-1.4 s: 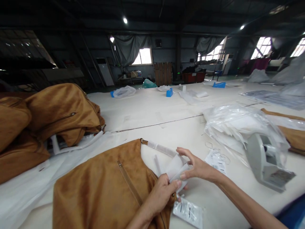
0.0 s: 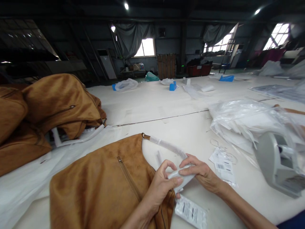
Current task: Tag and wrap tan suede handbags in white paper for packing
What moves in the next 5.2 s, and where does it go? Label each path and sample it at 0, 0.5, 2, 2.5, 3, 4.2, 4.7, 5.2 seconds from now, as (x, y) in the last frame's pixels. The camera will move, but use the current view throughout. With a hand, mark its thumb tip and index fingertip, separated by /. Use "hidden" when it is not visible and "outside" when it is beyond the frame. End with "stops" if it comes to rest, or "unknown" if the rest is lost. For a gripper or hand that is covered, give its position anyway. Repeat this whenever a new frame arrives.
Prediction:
tan suede handbag: (110, 188) (105, 187) hidden hidden (141, 149) (112, 173) stops
white wrapping paper sheet: (181, 177) (181, 176) hidden hidden (187, 170) (186, 175) (182, 174) (181, 175)
piece of clear tape: hidden hidden hidden outside (297, 184) (189, 179) (186, 179) hidden
right hand: (187, 173)/(179, 175) (189, 178)/(182, 180) (286, 150)/(286, 159) outside (293, 180)/(301, 190) (191, 178)/(195, 188) (190, 180)/(191, 185) (183, 174)/(179, 175)

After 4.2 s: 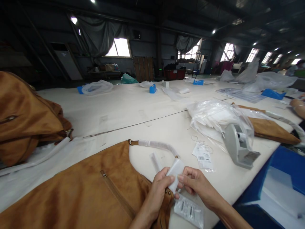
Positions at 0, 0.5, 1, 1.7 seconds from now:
left hand: (175, 176)/(177, 177) (173, 171)/(176, 180) (171, 171)/(172, 163) (178, 175)/(170, 164)
right hand: (179, 176)/(184, 184) (179, 178)/(180, 183) (172, 175)/(169, 177) (170, 172)/(173, 172)

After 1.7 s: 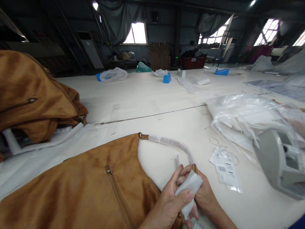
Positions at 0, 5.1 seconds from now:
white wrapping paper sheet: (188, 191) (193, 160)
right hand: (180, 180)/(184, 178) (251, 121)/(242, 112)

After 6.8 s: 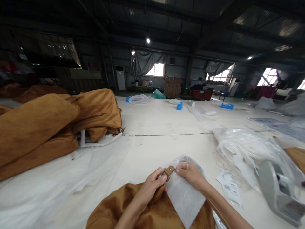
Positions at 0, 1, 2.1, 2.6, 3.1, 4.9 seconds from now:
tan suede handbag: (150, 211) (155, 213) (152, 221) (154, 225) (158, 224) hidden
white wrapping paper sheet: (186, 194) hidden (174, 183) (178, 184) (180, 184) (175, 177)
left hand: (168, 176)/(167, 178) (168, 176)/(167, 179) (171, 183)/(170, 175) (176, 180)/(174, 181) (176, 180)/(177, 176) unknown

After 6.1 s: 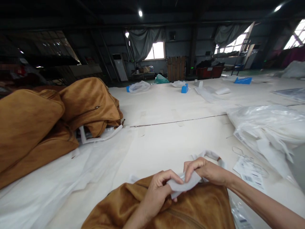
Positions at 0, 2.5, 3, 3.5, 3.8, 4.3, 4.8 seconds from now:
tan suede handbag: (164, 210) hidden (200, 193) (167, 208) (169, 208) (169, 209) (174, 203)
white wrapping paper sheet: (184, 183) hidden (183, 168) (183, 173) (183, 174) (177, 172) (176, 172)
piece of clear tape: hidden outside (304, 203) (187, 175) (184, 175) (181, 177) hidden
right hand: (192, 179)/(187, 182) outside (295, 202)/(302, 217) (188, 173)/(194, 181) (187, 175)/(193, 183) (184, 178)/(186, 181) (177, 169)/(174, 171)

